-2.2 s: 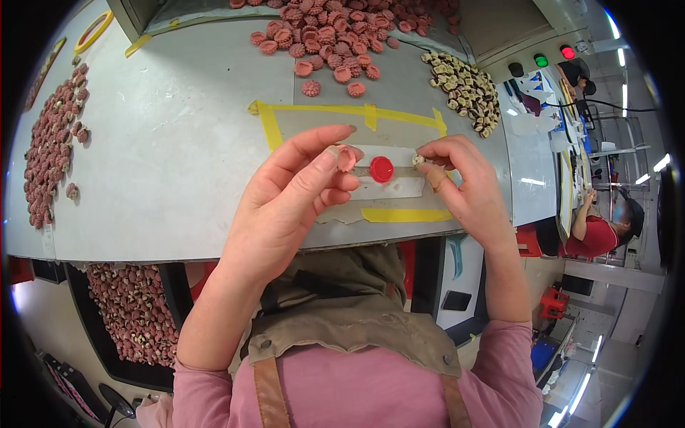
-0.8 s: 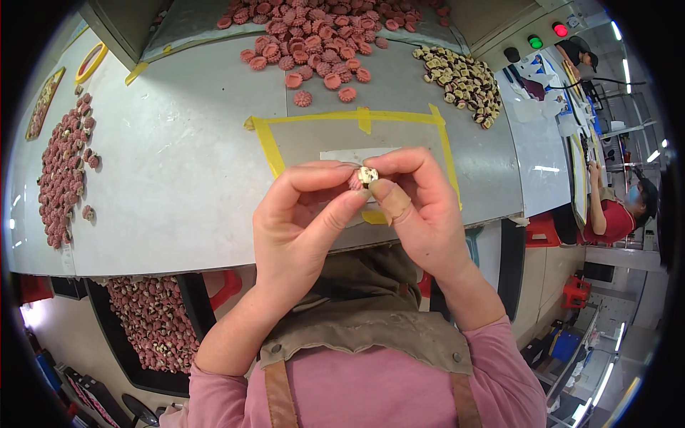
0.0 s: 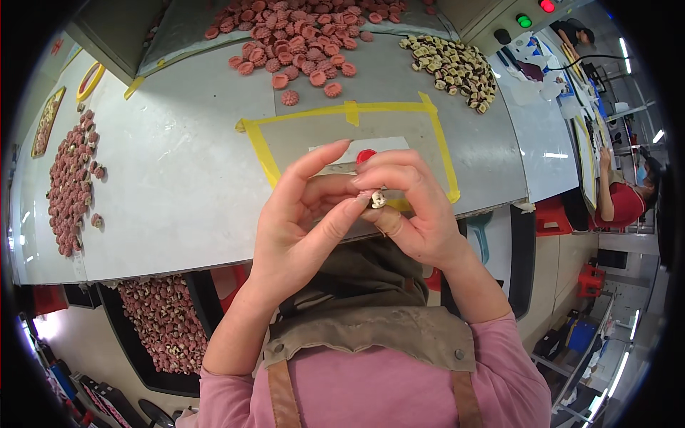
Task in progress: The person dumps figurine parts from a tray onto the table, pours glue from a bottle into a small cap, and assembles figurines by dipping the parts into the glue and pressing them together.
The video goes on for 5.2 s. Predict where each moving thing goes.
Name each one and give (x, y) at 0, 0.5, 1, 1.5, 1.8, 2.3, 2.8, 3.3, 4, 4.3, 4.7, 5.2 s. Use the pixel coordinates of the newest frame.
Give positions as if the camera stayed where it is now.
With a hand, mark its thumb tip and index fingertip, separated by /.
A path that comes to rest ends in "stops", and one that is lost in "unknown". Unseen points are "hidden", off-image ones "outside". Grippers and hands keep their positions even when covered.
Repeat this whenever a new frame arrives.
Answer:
pink bumpy figurine shell: (366, 197) (367, 158) hidden hidden hidden hidden hidden hidden hidden hidden hidden hidden
cream and brown figurine body: (378, 199) (368, 164) hidden hidden hidden hidden hidden hidden hidden hidden hidden hidden
pink bumpy figurine shell: hidden hidden hidden (304, 81) (305, 119) (324, 158) (329, 162) (346, 167) (368, 191) (369, 183) hidden hidden
cream and brown figurine body: hidden hidden hidden (469, 115) (463, 137) (445, 142) (373, 153) (357, 165) (377, 193) (376, 187) hidden hidden
left hand: (360, 209)/(345, 149) (345, 165)/(339, 129) (272, 102)/(272, 72) (315, 82)/(316, 71) (292, 111)/(309, 98) (304, 159)/(319, 133) (315, 170)/(327, 139) (338, 179)/(343, 153) (372, 204)/(348, 137) (372, 198)/(363, 150) (195, 132)/(196, 102) (317, 84)/(326, 63)
right hand: (361, 214)/(363, 178) (396, 179)/(408, 152) (496, 123)/(499, 108) (469, 123)/(473, 112) (462, 148)/(462, 137) (454, 149)/(448, 136) (386, 162)/(380, 144) (371, 176)/(363, 154) (370, 201)/(370, 175) (379, 195)/(381, 168) (471, 109)/(473, 92) (452, 96)/(456, 77)

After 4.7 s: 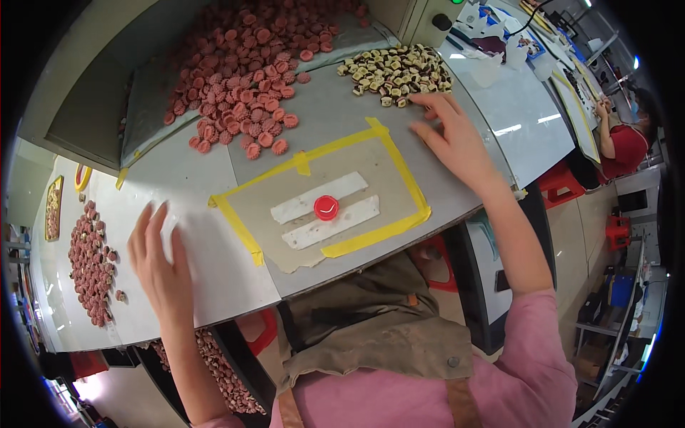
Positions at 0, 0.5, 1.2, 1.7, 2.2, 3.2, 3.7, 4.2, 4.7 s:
pink bumpy figurine shell: hidden (252, 150) (249, 206) (289, 223) (290, 222) (291, 225) (292, 227) (302, 226) (313, 239)
cream and brown figurine body: hidden (343, 125) (379, 142) (372, 142) (372, 148) (322, 212) (323, 216) (303, 226) (307, 249)
left hand: (176, 228)/(168, 205) (256, 160)/(257, 138) (247, 222)/(243, 193) (265, 243)/(272, 215) (257, 248)/(265, 217) unknown
right hand: (417, 125)/(415, 105) (393, 118)/(391, 97) (383, 151)/(379, 137) (376, 155)/(370, 139) (377, 158)/(367, 145) (334, 220)/(311, 206) (330, 221)/(319, 212) (306, 235)/(294, 217) (306, 268)/(300, 243)

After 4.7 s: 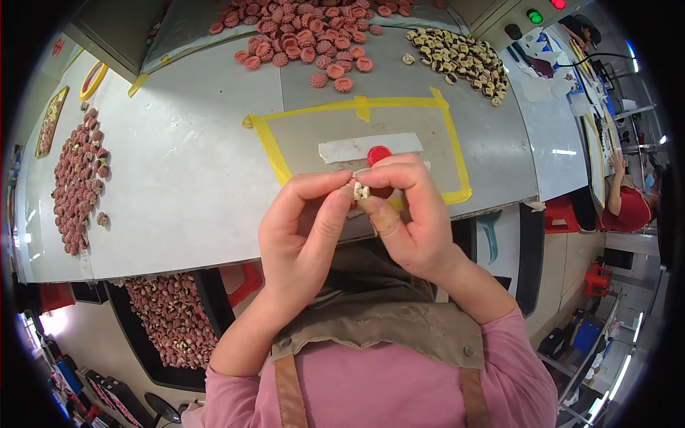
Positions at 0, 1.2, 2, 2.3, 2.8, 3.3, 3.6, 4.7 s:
pink bumpy figurine shell: (354, 187) (110, 176) stops
pink bumpy figurine shell: hidden hidden hidden hidden (308, 89) (339, 166) (347, 180) (333, 180)
cream and brown figurine body: hidden hidden (444, 128) (446, 137) (442, 139) (407, 157) (379, 164) (391, 164)
left hand: (341, 196)/(339, 170) (183, 158)/(177, 133) (298, 81)/(295, 65) (303, 74)/(299, 57) (311, 93)/(309, 81) (333, 174)/(339, 147) (337, 187)/(345, 160) (313, 185)/(326, 151)
right hand: (364, 208)/(367, 177) (476, 102)/(475, 89) (453, 141)/(448, 129) (461, 140)/(453, 127) (453, 150)/(447, 135) (422, 166)/(410, 147) (392, 173)/(379, 154) (403, 174)/(394, 158)

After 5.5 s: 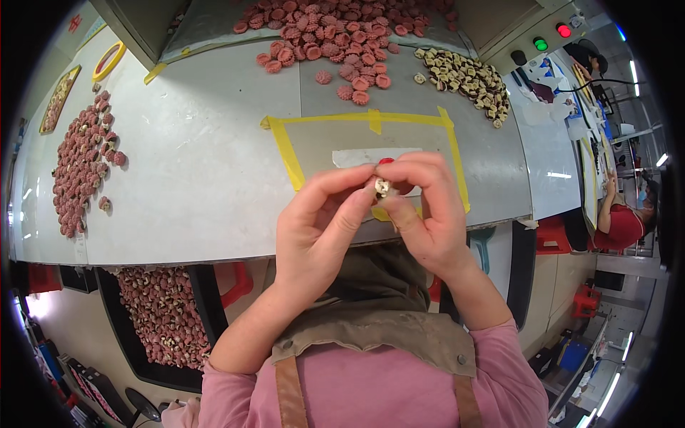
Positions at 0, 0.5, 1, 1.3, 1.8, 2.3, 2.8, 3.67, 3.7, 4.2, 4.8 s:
pink bumpy figurine shell: hidden hidden hidden hidden hidden (294, 80) (379, 171) (376, 165) (376, 166) (369, 165) (395, 180)
cream and brown figurine body: (420, 78) (420, 78) (420, 78) (420, 78) (420, 78) (420, 78) (455, 149) (402, 169) (398, 168) (385, 164) (405, 179)
left hand: (364, 197)/(359, 161) (383, 206)/(368, 156) (272, 210)/(272, 186) (116, 150)/(117, 137) (280, 84)/(284, 59) (317, 81)/(324, 68) (371, 175)/(381, 154) (350, 170)/(364, 141) (350, 170)/(364, 142) (350, 172)/(360, 140) (377, 178)/(385, 157)
right hand: (387, 198)/(386, 172) (376, 206)/(376, 181) (479, 216)/(468, 207) (472, 219)/(461, 221) (494, 193)/(485, 195) (445, 84)/(441, 68) (459, 157)/(456, 141) (418, 173)/(413, 158) (411, 175)/(406, 160) (396, 171)/(392, 157) (415, 186)/(407, 166)

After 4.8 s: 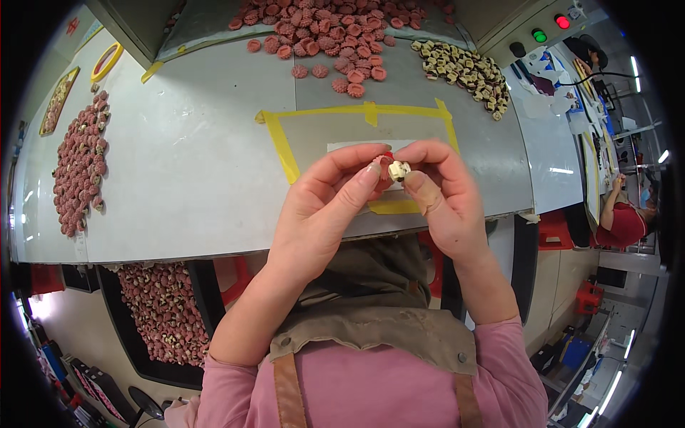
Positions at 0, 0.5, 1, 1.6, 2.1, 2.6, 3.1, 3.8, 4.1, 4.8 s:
pink bumpy figurine shell: (383, 168) (384, 168) (395, 185) (229, 158) (113, 152) stops
cream and brown figurine body: (399, 170) (392, 167) (411, 186) hidden hidden hidden hidden hidden hidden hidden
pink bumpy figurine shell: (300, 72) (300, 72) (300, 72) (300, 72) (300, 72) (304, 87) (313, 146) (346, 169) (345, 172) (354, 170)
cream and brown figurine body: hidden hidden hidden hidden (432, 60) (458, 144) (452, 148) (392, 160) (387, 150) (389, 161)
left hand: (370, 169)/(379, 149) (378, 181)/(378, 151) (403, 199)/(384, 135) (296, 176)/(301, 150) (335, 77)/(340, 56) (340, 83)/(340, 72) (340, 141)/(344, 116) (345, 170)/(358, 141) (345, 170)/(353, 139) (342, 169)/(357, 143)
right hand: (410, 177)/(401, 157) (397, 178)/(397, 156) (394, 201)/(399, 168) (439, 181)/(445, 157) (439, 73)/(442, 63) (463, 158)/(460, 134) (462, 158)/(461, 143) (402, 165)/(399, 152) (395, 160)/(397, 147) (399, 169)/(398, 156)

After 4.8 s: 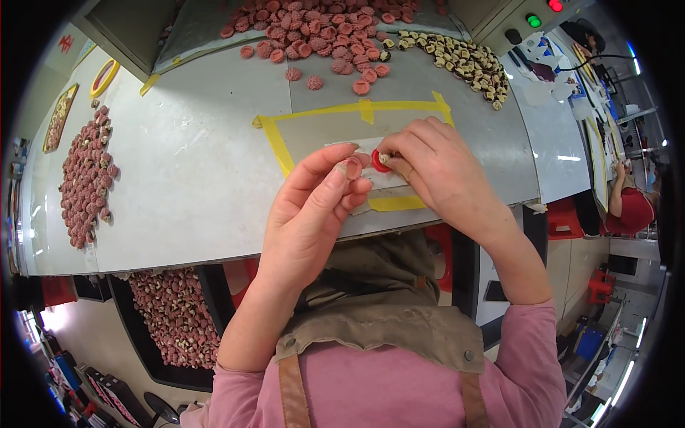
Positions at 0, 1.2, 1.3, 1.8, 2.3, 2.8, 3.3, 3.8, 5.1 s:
pink bumpy figurine shell: (352, 168) (362, 167) (364, 165) (381, 185) (365, 202) hidden hidden hidden hidden
cream and brown figurine body: (384, 158) (374, 163) (373, 162) (400, 183) (358, 213) hidden hidden hidden hidden
pink bumpy figurine shell: (293, 74) (293, 74) (293, 74) (293, 74) (293, 74) (293, 74) (293, 74) (293, 74) (267, 68)
left hand: (334, 171)/(348, 143) (354, 180)/(353, 152) (355, 181)/(353, 151) (393, 189)/(360, 132) (356, 229)/(342, 173) (106, 159)/(105, 145) (228, 299)/(223, 243) outside (301, 61)/(296, 55)
right hand: (395, 166)/(393, 152) (378, 176)/(375, 156) (376, 176)/(377, 155) (392, 197)/(389, 166) (389, 224)/(388, 179) (427, 213)/(417, 186) (430, 181)/(420, 161) (432, 171)/(420, 156) (460, 96)/(455, 84)

